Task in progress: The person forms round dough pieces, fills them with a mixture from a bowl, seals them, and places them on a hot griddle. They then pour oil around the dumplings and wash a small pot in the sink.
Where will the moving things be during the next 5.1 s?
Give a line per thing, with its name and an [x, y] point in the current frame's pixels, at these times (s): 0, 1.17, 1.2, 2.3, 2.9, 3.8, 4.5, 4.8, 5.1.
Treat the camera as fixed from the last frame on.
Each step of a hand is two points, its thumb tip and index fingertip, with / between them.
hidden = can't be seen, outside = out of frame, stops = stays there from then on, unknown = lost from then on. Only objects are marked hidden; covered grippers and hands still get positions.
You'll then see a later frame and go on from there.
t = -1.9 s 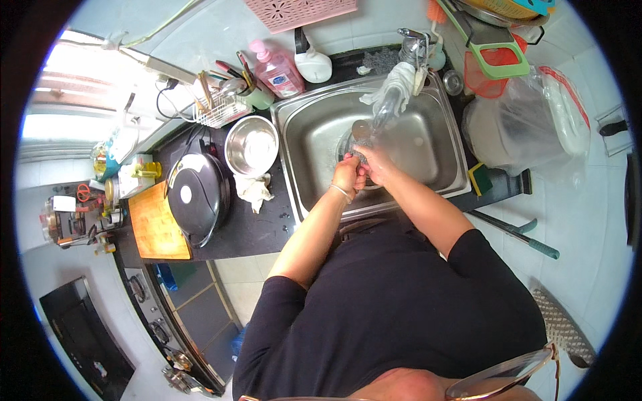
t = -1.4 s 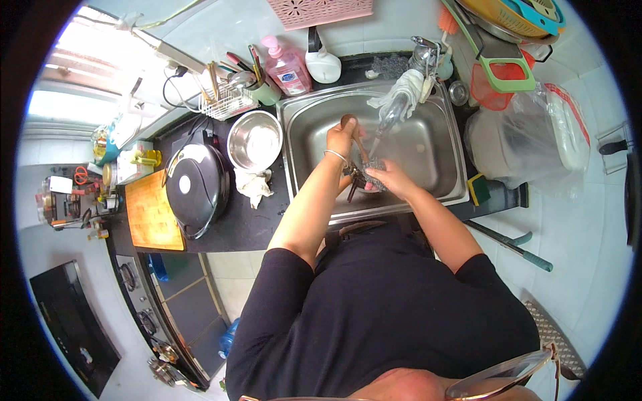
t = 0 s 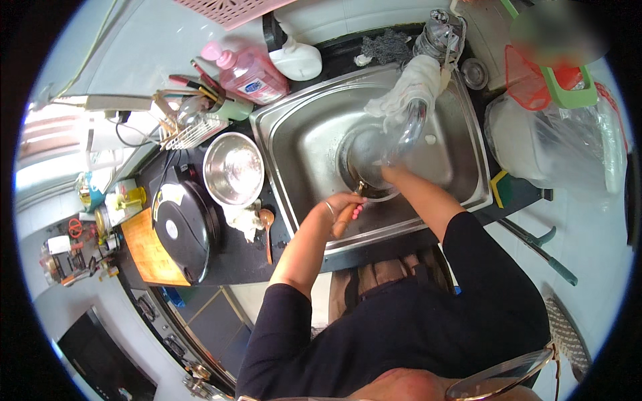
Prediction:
small steel pot with wooden handle: [372, 162] [361, 166] [362, 165] [359, 170] [343, 164] [377, 165] [374, 171] [357, 171] [361, 175]
steel wool scrubber: hidden hidden hidden [343, 149] [378, 155] [418, 171] [343, 151] [352, 167] [361, 157]
left hand: [367, 202]/[362, 204] [366, 228]/[360, 222] [367, 229]/[361, 223] [367, 235]/[360, 229] [339, 221]/[333, 216] [374, 232]/[367, 224] [373, 240]/[367, 233] [367, 238]/[361, 232] [369, 244]/[363, 237]
right hand: [379, 167]/[379, 163] [363, 165]/[361, 159] [362, 160]/[360, 154] [347, 161]/[342, 151] [383, 161]/[381, 149] [413, 173]/[415, 161] [355, 170]/[349, 161] [360, 171]/[358, 168] [365, 170]/[364, 166]

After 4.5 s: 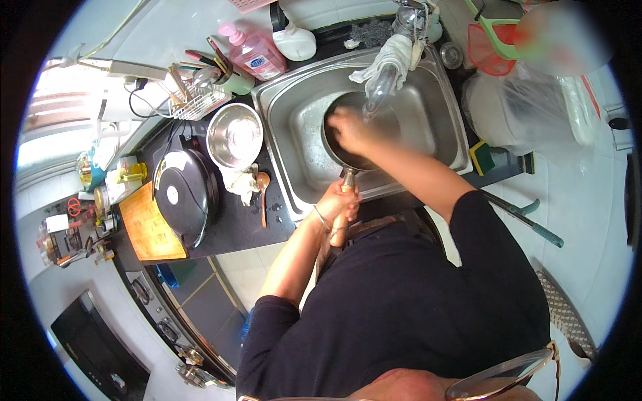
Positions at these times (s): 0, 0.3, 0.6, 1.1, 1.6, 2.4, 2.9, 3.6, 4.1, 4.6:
small steel pot with wooden handle: [358, 132] [343, 131] [347, 133] [336, 136] [340, 143] [310, 136] [294, 131] [292, 131] [308, 125] [341, 142]
steel wool scrubber: [332, 121] [340, 136] [349, 127] [364, 135] [379, 134] [396, 147] [401, 151] [404, 151] [405, 150] [386, 160]
left hand: [360, 197]/[354, 191] [354, 195]/[348, 189] [356, 200]/[351, 194] [346, 201]/[342, 198] [346, 212]/[340, 207] [318, 204]/[316, 191] [323, 212]/[312, 208] [326, 225]/[316, 217] [328, 202]/[321, 193] [319, 186]/[315, 183]
right hand: [343, 138]/[338, 130] [348, 140]/[346, 137] [352, 139]/[351, 135] [368, 132]/[365, 123] [387, 137]/[389, 126] [404, 152]/[404, 139] [410, 157]/[410, 142] [414, 157]/[414, 141] [414, 156]/[415, 141] [386, 155]/[387, 144]

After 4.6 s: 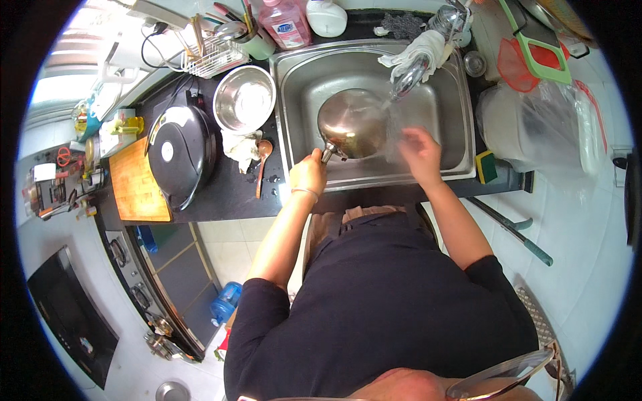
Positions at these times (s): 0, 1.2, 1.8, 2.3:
small steel pot with wooden handle: [352, 124] [356, 117] [361, 129] [366, 135]
steel wool scrubber: [397, 148] [349, 117] [344, 121] hidden
left hand: [321, 164]/[318, 160] [314, 136]/[314, 134] [316, 130]/[315, 129] [310, 155]/[311, 152]
right hand: [398, 144]/[401, 133] [356, 120]/[350, 112] [357, 117]/[351, 110] [386, 104]/[381, 100]

